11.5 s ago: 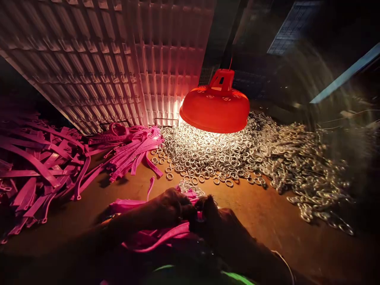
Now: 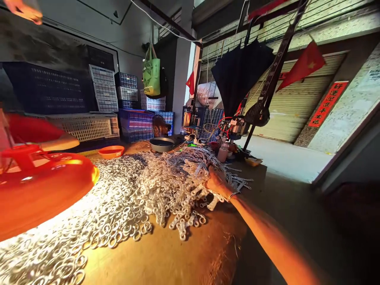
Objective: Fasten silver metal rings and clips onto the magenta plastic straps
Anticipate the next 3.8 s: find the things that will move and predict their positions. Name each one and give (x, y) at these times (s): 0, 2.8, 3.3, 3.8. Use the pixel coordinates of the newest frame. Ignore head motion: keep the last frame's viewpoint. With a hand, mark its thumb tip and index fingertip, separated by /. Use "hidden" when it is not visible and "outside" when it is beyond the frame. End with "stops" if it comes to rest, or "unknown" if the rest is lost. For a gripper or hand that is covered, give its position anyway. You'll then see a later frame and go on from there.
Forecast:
bunch of clear straps with silver clips: (208, 173) (143, 260) (142, 248) (142, 237)
right hand: (209, 178)/(208, 168) (161, 253)/(159, 259) unknown

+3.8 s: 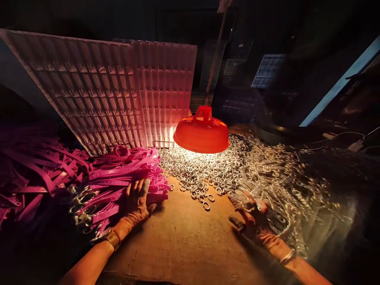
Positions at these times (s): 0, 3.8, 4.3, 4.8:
right hand: (231, 214)/(226, 200) (205, 168)/(199, 163) unknown

